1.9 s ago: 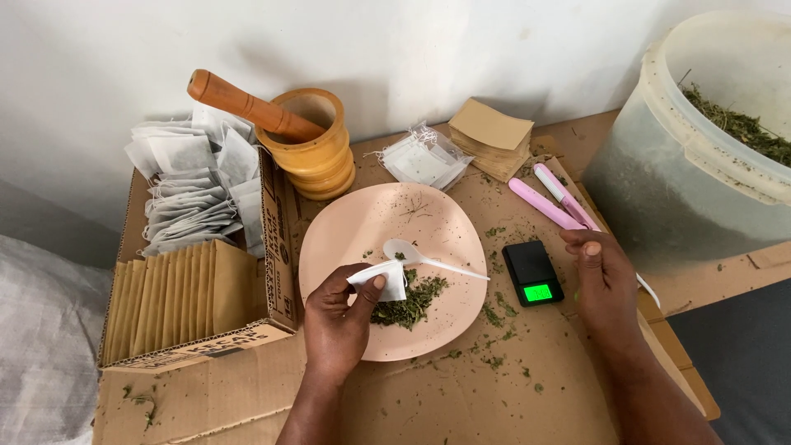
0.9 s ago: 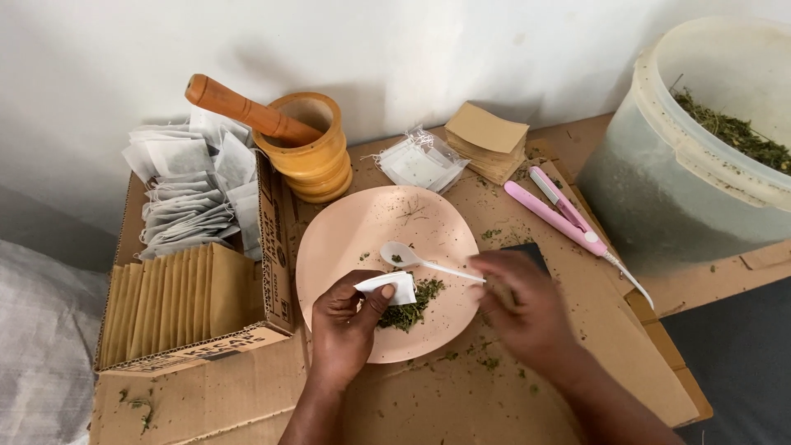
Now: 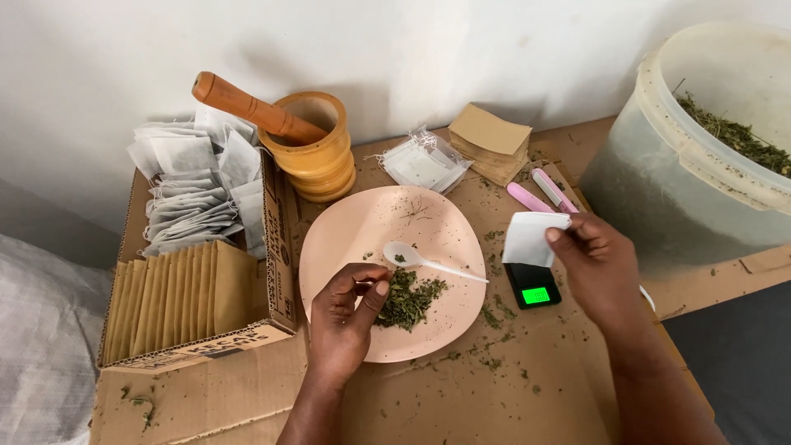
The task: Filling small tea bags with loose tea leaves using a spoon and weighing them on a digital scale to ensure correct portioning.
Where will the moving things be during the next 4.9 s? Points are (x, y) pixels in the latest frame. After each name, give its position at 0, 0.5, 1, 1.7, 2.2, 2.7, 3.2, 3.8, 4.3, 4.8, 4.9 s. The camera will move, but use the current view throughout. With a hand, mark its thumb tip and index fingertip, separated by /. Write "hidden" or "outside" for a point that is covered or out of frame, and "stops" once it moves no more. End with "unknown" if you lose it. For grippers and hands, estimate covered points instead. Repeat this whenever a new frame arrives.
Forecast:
small white tea bag: (533, 239) (540, 252) (530, 253) stops
right hand: (553, 234)/(552, 230) (551, 244)/(553, 248) (542, 243)/(538, 231) (560, 239)/(558, 226) (560, 239)/(557, 229) (560, 241)/(555, 231) (559, 240)/(556, 231) (559, 241)/(554, 231) (547, 238)/(544, 231) stops

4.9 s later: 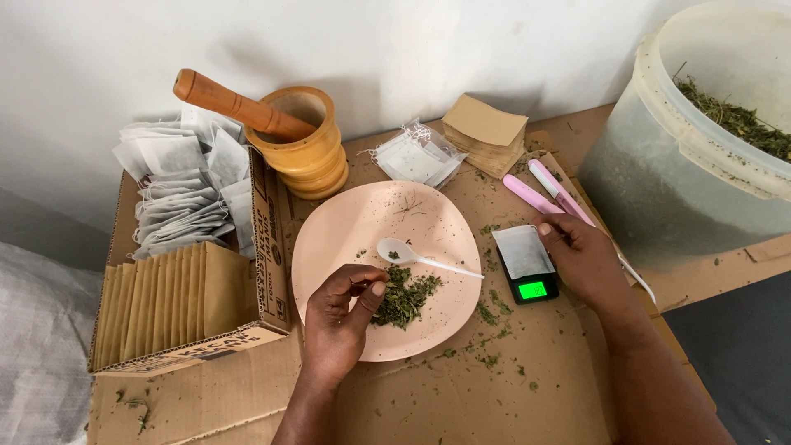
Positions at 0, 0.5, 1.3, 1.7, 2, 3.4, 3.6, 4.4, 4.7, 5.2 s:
small white tea bag: (523, 251) (522, 251) (528, 226) (385, 270) (352, 272) (353, 271) (356, 271) (362, 272) stops
left hand: (382, 285)/(385, 276) (382, 286)/(386, 276) (381, 285)/(383, 273) (376, 292)/(364, 249) (350, 270)/(347, 264) (343, 268)/(347, 267) (347, 271)/(350, 266) (352, 273)/(351, 269) stops
right hand: (542, 228)/(535, 221) (538, 230)/(528, 226) (562, 220)/(550, 210) (412, 274)/(401, 255) (403, 272)/(388, 249) (562, 277)/(543, 259) (554, 285)/(531, 262) (581, 312)/(532, 262) (574, 307)/(532, 263) (577, 295)/(551, 268)

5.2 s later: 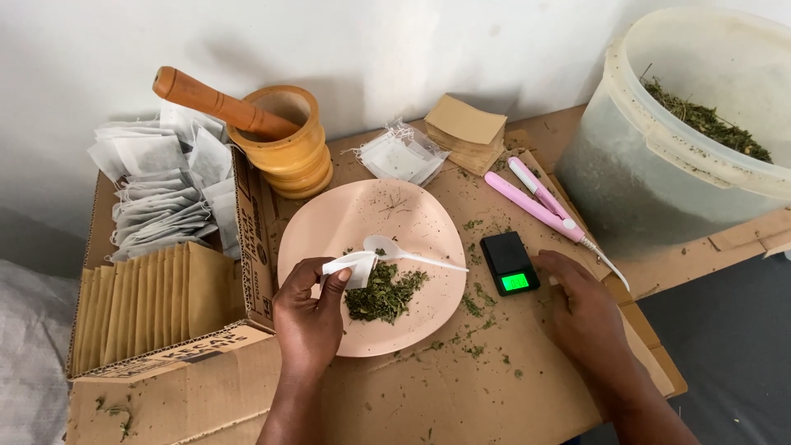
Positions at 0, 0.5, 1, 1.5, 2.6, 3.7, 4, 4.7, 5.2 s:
small white tea bag: (352, 268) (354, 269) (354, 269) (367, 274) (506, 228) (505, 246) stops
left hand: (342, 269)/(344, 266) (343, 269)/(345, 266) (345, 269)/(345, 266) (357, 276)/(358, 272) (374, 281)/(373, 270) stops
right hand: (558, 284)/(534, 260) (560, 291)/(531, 273) (562, 295)/(531, 273) (544, 274)/(537, 250) (518, 232)/(527, 198) (533, 236)/(538, 213) (542, 234)/(544, 214) stops

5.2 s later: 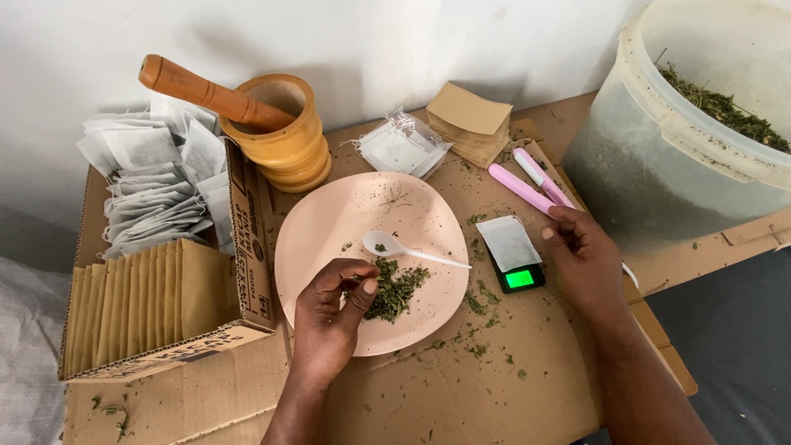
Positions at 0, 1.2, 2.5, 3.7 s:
small white tea bag: (509, 242) (509, 242) (460, 234) (355, 268)
left hand: (373, 281)/(376, 272) (375, 283)/(377, 273) (380, 284)/(381, 264) (349, 271)/(353, 260)
right hand: (547, 230)/(549, 210) (533, 228)/(530, 213) (478, 225)/(476, 201) (539, 201)/(551, 165)

